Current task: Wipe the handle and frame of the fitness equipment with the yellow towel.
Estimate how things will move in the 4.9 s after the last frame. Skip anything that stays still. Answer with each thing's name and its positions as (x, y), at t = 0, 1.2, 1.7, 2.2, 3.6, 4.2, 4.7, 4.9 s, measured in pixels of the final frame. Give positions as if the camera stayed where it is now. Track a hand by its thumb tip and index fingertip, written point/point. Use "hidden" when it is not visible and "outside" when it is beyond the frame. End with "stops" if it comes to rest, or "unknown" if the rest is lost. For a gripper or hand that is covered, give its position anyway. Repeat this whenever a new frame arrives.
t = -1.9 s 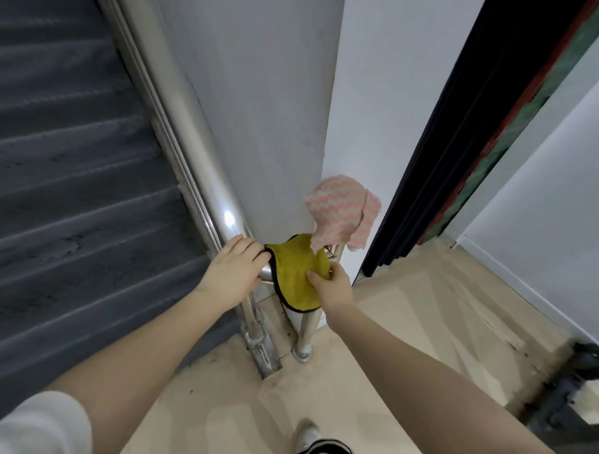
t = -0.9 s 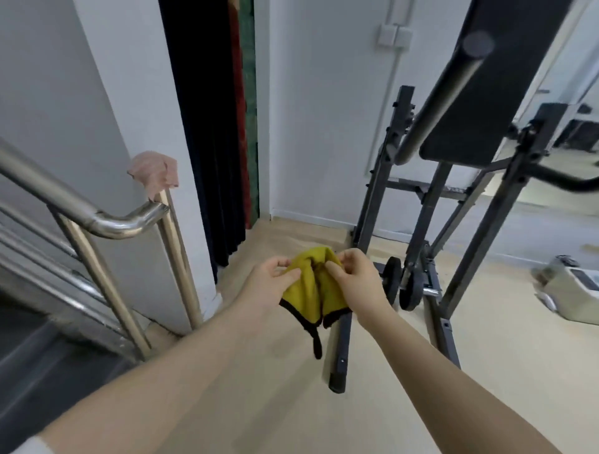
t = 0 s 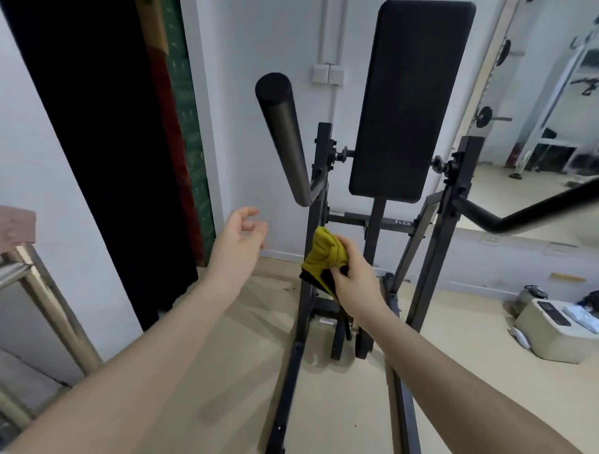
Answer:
yellow towel with black trim: (325, 260) (292, 106) (296, 137) (298, 161) (306, 193) (304, 195) (308, 191) (313, 184)
left hand: (262, 218)/(261, 204) (276, 114)/(273, 94) (279, 128)/(272, 109) (291, 161)/(274, 158) (307, 195)/(287, 198) (315, 198)/(298, 203) (311, 201)/(301, 202) (306, 207)/(301, 205)
right hand: (331, 260)/(328, 231) (282, 129)/(289, 83) (278, 155)/(292, 122) (288, 175)/(292, 145) (299, 209)/(297, 186) (303, 208)/(299, 190) (311, 204)/(305, 188) (314, 200)/(306, 181)

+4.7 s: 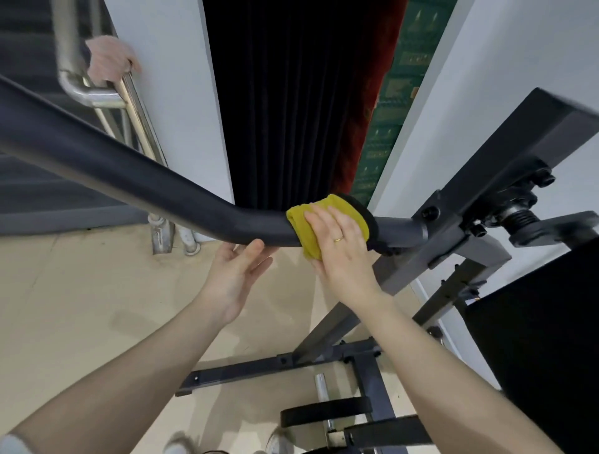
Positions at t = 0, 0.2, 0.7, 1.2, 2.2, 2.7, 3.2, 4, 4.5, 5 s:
yellow towel with black trim: (328, 223) (378, 224) (281, 222) outside hidden outside (203, 206) (388, 226) (267, 221) outside
left hand: (268, 240)/(261, 225) (261, 241)/(259, 231) (207, 228)/(208, 206) outside outside outside/(19, 113) (164, 204)/(156, 171) (225, 228)/(211, 203) (159, 208)/(166, 200) outside
right hand: (315, 249)/(308, 211) (355, 250)/(361, 205) (271, 248)/(258, 200) outside unknown

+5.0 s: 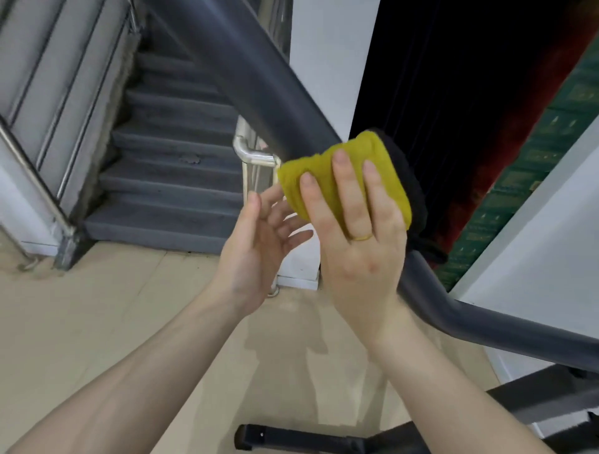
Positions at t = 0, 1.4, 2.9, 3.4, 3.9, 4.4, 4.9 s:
yellow towel with black trim: (348, 185) (325, 204) (588, 323) (543, 338) (487, 323) (454, 329) (405, 291)
left hand: (257, 189)/(301, 181) (290, 162)/(297, 166) outside outside (577, 332)/outside (523, 340)/(563, 359) (456, 319)/(478, 335)
right hand: (318, 197)/(308, 170) (333, 200)/(330, 197) (559, 293)/(580, 332) (555, 333)/(565, 362) (506, 324)/(499, 345) (436, 332)/(486, 337) (385, 295)/(437, 300)

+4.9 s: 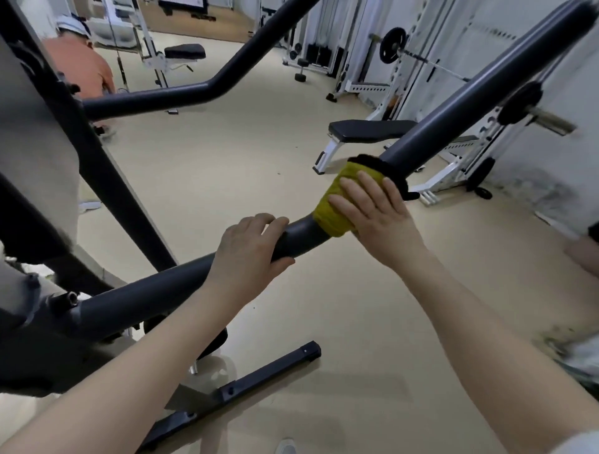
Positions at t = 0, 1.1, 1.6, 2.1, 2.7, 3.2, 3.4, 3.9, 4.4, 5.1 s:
yellow towel with black trim: (356, 195) (469, 104) (558, 24) (534, 37) (412, 132) (285, 229) (214, 254) (199, 259) (130, 280) outside
left hand: (283, 270)/(278, 233) (394, 171)/(391, 122) (450, 142)/(465, 80) (439, 156)/(435, 108) (295, 253)/(275, 232) (164, 321)/(155, 278) (137, 335)/(139, 286) (148, 335)/(143, 291) (24, 404)/(15, 359) outside
right hand: (359, 213)/(338, 186) (449, 138)/(448, 93) (518, 41)/(528, 16) (504, 34)/(498, 37) (375, 140)/(382, 151) (266, 237)/(273, 222) (184, 276)/(199, 251) (170, 271)/(185, 258) (113, 297)/(114, 288) outside

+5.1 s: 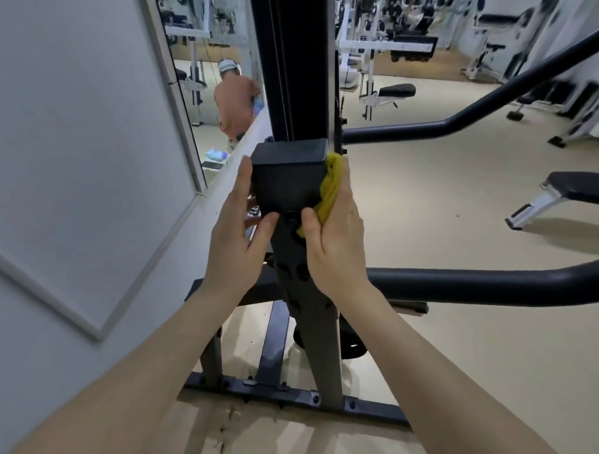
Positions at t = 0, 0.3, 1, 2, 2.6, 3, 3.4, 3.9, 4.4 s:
yellow towel with black trim: (327, 193) (325, 207) (297, 151) (284, 248) (254, 230) (277, 280) (382, 237) (322, 213) (317, 193)
left hand: (278, 208)/(248, 158) (271, 211)/(250, 161) (269, 210)/(257, 175) (205, 262)/(216, 240) (215, 281)/(233, 262) (237, 282)/(248, 248) (283, 263)/(273, 221) (285, 235)/(266, 203) (298, 214)/(261, 177)
right hand: (302, 202)/(336, 151) (304, 219)/(336, 174) (277, 169)/(260, 139) (268, 288)/(269, 288) (245, 242)/(255, 239) (268, 280)/(278, 262) (400, 220)/(383, 213) (308, 221)/(325, 178) (294, 219)/(316, 156)

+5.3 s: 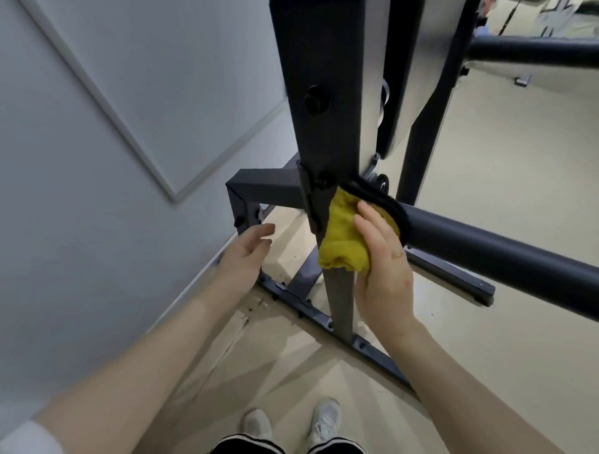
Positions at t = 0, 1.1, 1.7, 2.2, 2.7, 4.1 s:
yellow towel with black trim: (354, 230) (336, 257) (336, 248) (338, 258) (338, 260) (355, 281)
left hand: (266, 240)/(278, 227) (312, 245)/(321, 232) (316, 249)/(325, 235) (327, 258)/(332, 247) (329, 275)/(335, 257) (331, 283)/(329, 261)
right hand: (347, 241)/(356, 210) (329, 261)/(329, 244) (329, 258)/(323, 237) (336, 274)/(327, 253) (339, 273)/(331, 257) (346, 303)/(344, 271)

